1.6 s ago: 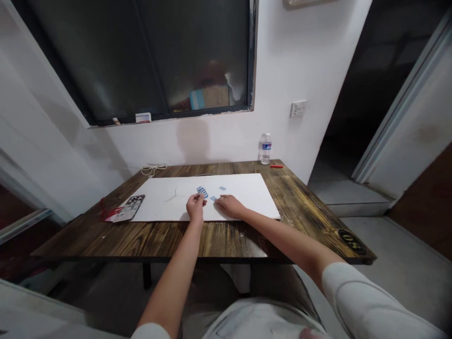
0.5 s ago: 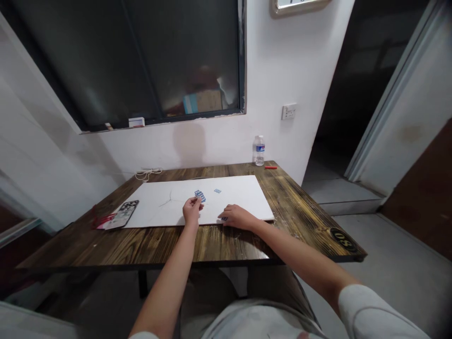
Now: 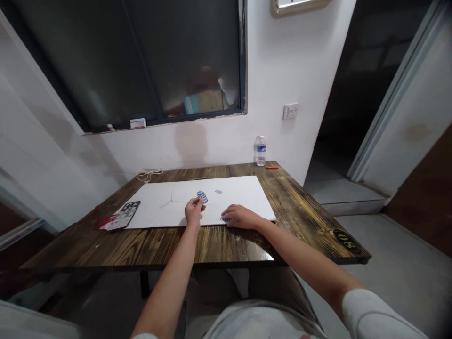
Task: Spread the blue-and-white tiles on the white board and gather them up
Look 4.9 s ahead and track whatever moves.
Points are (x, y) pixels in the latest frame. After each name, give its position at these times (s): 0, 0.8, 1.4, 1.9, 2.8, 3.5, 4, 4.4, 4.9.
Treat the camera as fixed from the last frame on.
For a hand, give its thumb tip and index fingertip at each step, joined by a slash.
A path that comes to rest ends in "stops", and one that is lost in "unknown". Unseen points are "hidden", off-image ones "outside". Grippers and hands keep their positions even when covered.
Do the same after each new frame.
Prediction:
bunch of blue-and-white tiles: (202, 197) (217, 201) (209, 197) (198, 196) (206, 197) (213, 199) (211, 199) (202, 198) (203, 197)
blue-and-white tile: (225, 218) (224, 200) (216, 199) (211, 207) (222, 220) (216, 201) hidden hidden hidden
left hand: (204, 198)/(200, 200) (219, 203)/(214, 204) (210, 199)/(207, 200) (199, 197)/(197, 199) (207, 198)/(204, 200) (213, 201)/(211, 202) (211, 199)/(208, 201) (204, 197)/(201, 199) (204, 197)/(201, 199)
right hand: (227, 227)/(221, 220) (226, 204)/(223, 203) (219, 206)/(212, 198) (209, 225)/(208, 209) (228, 220)/(225, 222) (216, 200)/(220, 206) (215, 200)/(218, 207) (219, 193)/(216, 191) (220, 210)/(219, 209)

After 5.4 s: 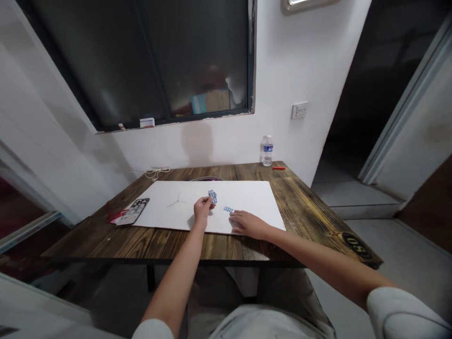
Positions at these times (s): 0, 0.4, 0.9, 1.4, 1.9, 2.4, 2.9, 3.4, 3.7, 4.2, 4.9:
bunch of blue-and-white tiles: (213, 197) (212, 197) (212, 196) (212, 197) (213, 196) (214, 197) (218, 197) (222, 199) (226, 201) stops
blue-and-white tile: (228, 209) (228, 207) (226, 202) (227, 210) (230, 221) (226, 207) (222, 194) hidden hidden hidden hidden
left hand: (213, 197)/(211, 198) (213, 196)/(210, 198) (213, 196)/(211, 198) (213, 196)/(211, 198) (213, 196)/(211, 198) (216, 196)/(213, 198) (219, 198)/(216, 199) (223, 201)/(219, 202) (226, 204)/(222, 205) (225, 209)/(226, 207) (226, 206)/(224, 208)
right hand: (232, 231)/(228, 221) (235, 234)/(231, 215) (230, 226)/(224, 201) (230, 224)/(223, 213) (234, 222)/(229, 223) (238, 213)/(234, 216) (224, 198)/(220, 196) (226, 200)/(225, 197) (227, 202)/(226, 200) (229, 209)/(226, 205) (227, 207)/(230, 207)

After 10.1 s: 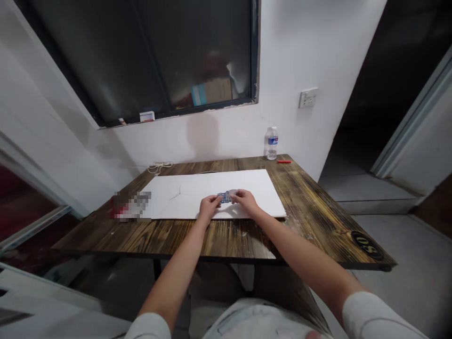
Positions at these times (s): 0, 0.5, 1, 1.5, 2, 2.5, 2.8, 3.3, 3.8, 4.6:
bunch of blue-and-white tiles: (225, 197) (224, 197) (224, 196) (226, 198) (228, 196) (228, 196) (229, 197) (232, 196) (235, 198) (230, 198)
left hand: (223, 197)/(222, 200) (224, 197)/(223, 199) (221, 195)/(221, 197) (226, 199)/(225, 199) (229, 203)/(228, 200) (226, 201)/(223, 201) (226, 200)/(226, 201) (233, 202)/(230, 201) (232, 206)/(237, 202) (228, 203)/(228, 196)

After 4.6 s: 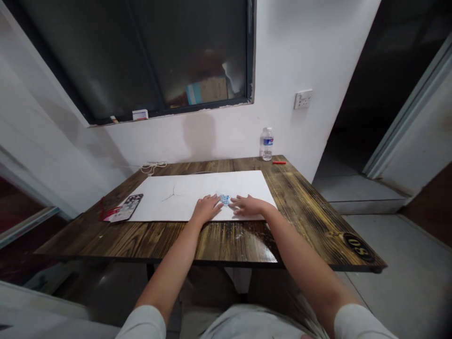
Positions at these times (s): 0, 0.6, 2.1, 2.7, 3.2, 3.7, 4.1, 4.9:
bunch of blue-and-white tiles: (225, 200) (222, 203) (215, 194) (227, 192) stops
left hand: (223, 205)/(222, 198) (219, 201)/(219, 202) (219, 211)/(222, 207) (232, 195)/(235, 191) (217, 212)/(218, 200) (230, 194)/(234, 189) (223, 211)/(224, 201) (221, 204)/(224, 197)
right hand: (235, 215)/(227, 208) (229, 213)/(224, 204) (222, 198)/(217, 195) (230, 205)/(226, 207) (245, 210)/(237, 199) (229, 207)/(226, 194) (242, 210)/(236, 199) (239, 216)/(232, 205)

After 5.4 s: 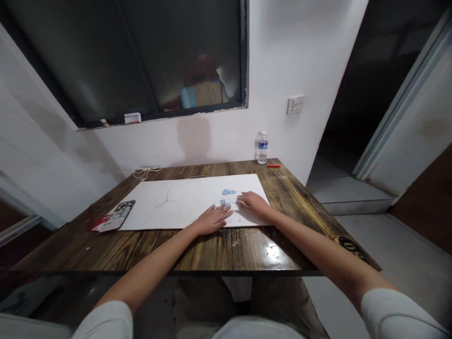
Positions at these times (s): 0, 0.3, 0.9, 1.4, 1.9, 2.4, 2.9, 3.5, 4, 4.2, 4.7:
left hand: (229, 222)/(234, 209) (217, 209)/(219, 201) (225, 225)/(232, 218) (228, 207)/(229, 198) (219, 217)/(222, 206) (224, 203)/(225, 195) (231, 200)/(232, 192) (237, 194)/(237, 186) (229, 213)/(235, 202) (227, 222)/(234, 210) (217, 202)/(218, 195)
right hand: (238, 204)/(234, 203) (234, 226)/(228, 211) (228, 200)/(225, 194) (228, 215)/(225, 203) (234, 211)/(230, 201) (232, 210)/(230, 207) (232, 212)/(228, 205) (239, 196)/(236, 195) (240, 203)/(238, 195) (240, 206)/(237, 197) (239, 214)/(231, 207)

